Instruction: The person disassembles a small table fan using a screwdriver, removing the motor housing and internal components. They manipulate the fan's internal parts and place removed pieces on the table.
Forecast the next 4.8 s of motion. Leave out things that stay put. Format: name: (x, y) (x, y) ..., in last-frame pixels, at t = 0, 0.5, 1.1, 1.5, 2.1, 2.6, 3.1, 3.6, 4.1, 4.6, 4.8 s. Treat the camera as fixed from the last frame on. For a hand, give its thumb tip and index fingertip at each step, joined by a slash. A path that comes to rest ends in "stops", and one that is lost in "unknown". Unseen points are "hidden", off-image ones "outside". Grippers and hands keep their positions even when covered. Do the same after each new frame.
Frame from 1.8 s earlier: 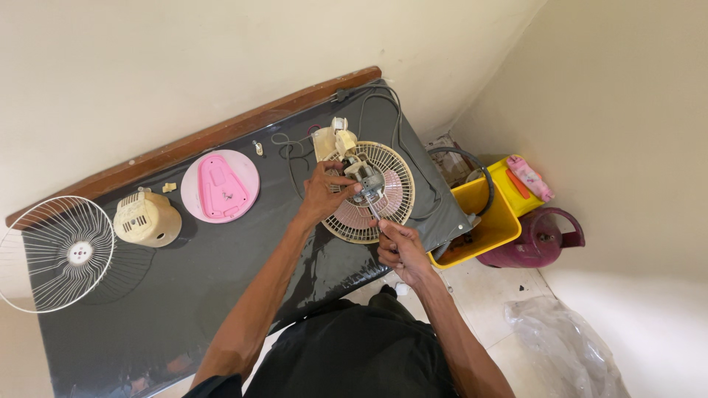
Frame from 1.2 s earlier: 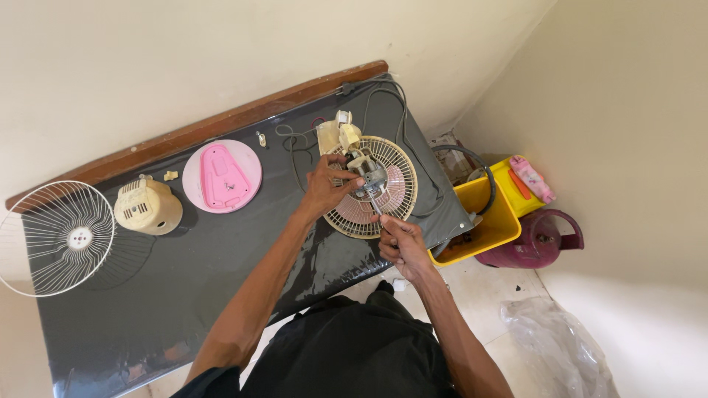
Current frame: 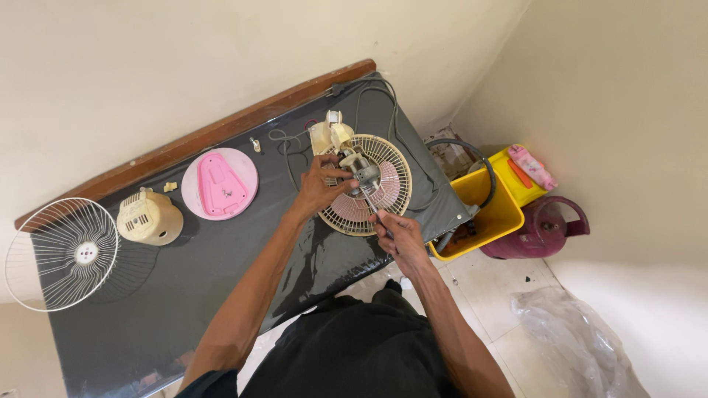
left hand: (357, 186)/(349, 176) (357, 188)/(350, 176) (356, 189)/(349, 175) (356, 191)/(350, 176) (358, 192)/(353, 177) (357, 194)/(353, 177) (358, 190)/(351, 175) (358, 190)/(350, 175) (356, 191)/(350, 175) (350, 188)/(345, 185) (358, 188)/(355, 190)
right hand: (382, 214)/(371, 223) (387, 212)/(369, 218) (381, 219)/(370, 219) (381, 215)/(372, 226) (377, 220)/(372, 222) (380, 223)/(372, 218) (383, 220)/(371, 216) (392, 214)/(377, 207) stops

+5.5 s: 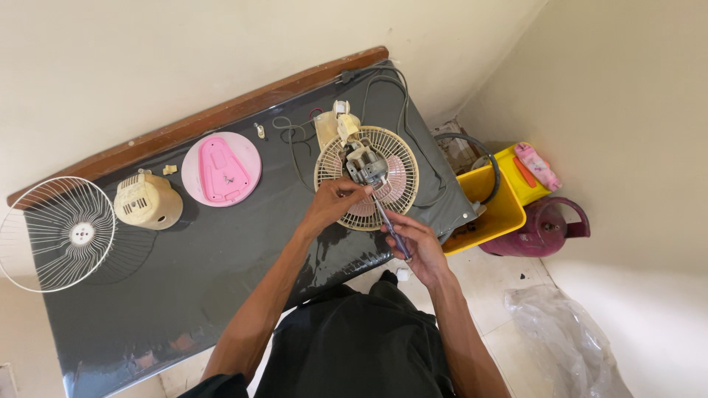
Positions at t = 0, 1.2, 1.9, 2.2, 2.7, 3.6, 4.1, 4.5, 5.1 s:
purple-handled screwdriver: (391, 227) (394, 241) (406, 222) (409, 211) (402, 204) stops
small metal screw: (368, 190) (307, 217) hidden hidden hidden hidden hidden hidden hidden
left hand: (368, 192)/(366, 195) (309, 219)/(302, 216) (327, 201)/(317, 185) (373, 184)/(372, 156) (369, 176)/(372, 152) (368, 174)/(372, 151) (371, 176)/(376, 153) stops
right hand: (397, 227)/(386, 212) (401, 243)/(392, 230) (410, 224)/(403, 209) (415, 207)/(403, 193) (409, 200)/(396, 185) (404, 199)/(387, 189) (406, 194)/(386, 189) (403, 197)/(387, 192) (409, 200)/(387, 192)

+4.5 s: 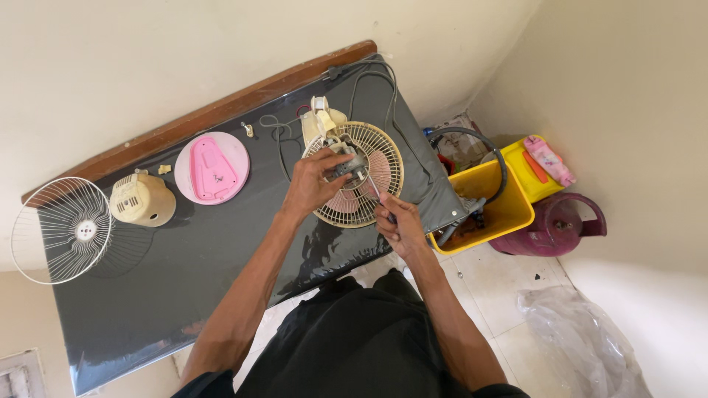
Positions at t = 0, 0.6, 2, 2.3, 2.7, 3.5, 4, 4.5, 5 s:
right hand: (385, 197)/(371, 192) (392, 200)/(371, 191) (385, 201)/(377, 200) (379, 203)/(375, 199) (386, 201)/(371, 198) (394, 198)/(377, 203) stops

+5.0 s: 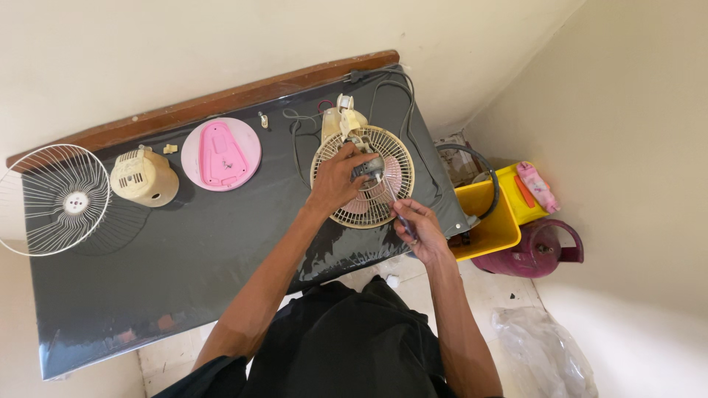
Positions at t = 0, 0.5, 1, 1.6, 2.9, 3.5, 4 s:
purple-handled screwdriver: (399, 212) (399, 211) (394, 214) (396, 218) (396, 230) (395, 221) (394, 220)
left hand: (368, 182)/(376, 155) (366, 182)/(376, 155) (366, 182)/(376, 155) (367, 184)/(378, 160) (372, 196)/(382, 171) (370, 184)/(377, 161) (370, 182)/(378, 159)
right hand: (398, 204)/(392, 206) (400, 208)/(393, 204) (399, 207)/(390, 197) (391, 213)/(387, 202) (396, 221)/(387, 212) (389, 205)/(390, 200) (391, 198)/(387, 197)

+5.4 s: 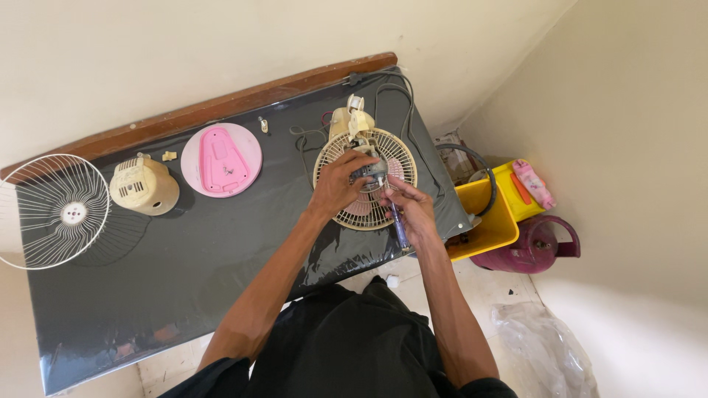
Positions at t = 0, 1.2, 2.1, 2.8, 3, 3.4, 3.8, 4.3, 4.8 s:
purple-handled screwdriver: (396, 219) (399, 218) (405, 222) (401, 246) (376, 246) (341, 247) (315, 220) (298, 163) (299, 162)
small metal screw: hidden hidden hidden hidden hidden (295, 221) (272, 203) (263, 155) (261, 150)
left hand: (370, 182)/(377, 158) (371, 182)/(378, 158) (370, 183)/(379, 157) (316, 200)/(317, 185) (302, 219)/(302, 209) (296, 223)/(295, 220) (270, 204)/(267, 200) (261, 159)/(260, 154) (260, 153)/(254, 135)
right hand: (389, 192)/(388, 177) (396, 189)/(391, 177) (391, 187)/(390, 184) (381, 222)/(381, 220) (356, 235)/(357, 232) (323, 236)/(328, 237) (300, 209)/(307, 209) (281, 154)/(286, 154) (276, 148)/(280, 148)

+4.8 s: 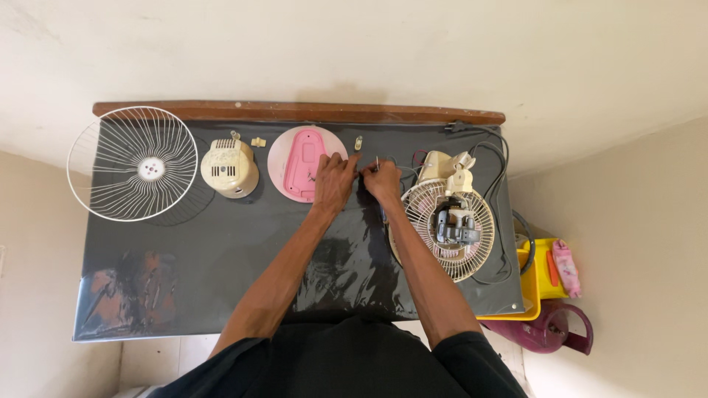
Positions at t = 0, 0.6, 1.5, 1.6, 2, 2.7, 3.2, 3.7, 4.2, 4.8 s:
purple-handled screwdriver: (381, 190) (382, 193) (378, 173) (377, 171) (377, 170) (399, 229) (434, 317) (477, 317) (491, 297) (475, 292)
left hand: (355, 174)/(358, 157) (356, 170)/(356, 150) (349, 152)/(354, 142) (348, 152)/(353, 141) (345, 150)/(352, 139) (353, 186)/(359, 176) (380, 256)/(387, 248) (406, 272)/(415, 263) (450, 255)/(459, 234) (469, 246)/(477, 228)
right hand: (364, 170)/(367, 170) (368, 168)/(369, 168) (374, 152)/(360, 139) (373, 151)/(359, 138) (371, 149)/(356, 137) (391, 201)/(380, 189) (432, 288)/(422, 276) (490, 288)/(481, 275) (493, 277)/(494, 274) (481, 274)/(471, 273)

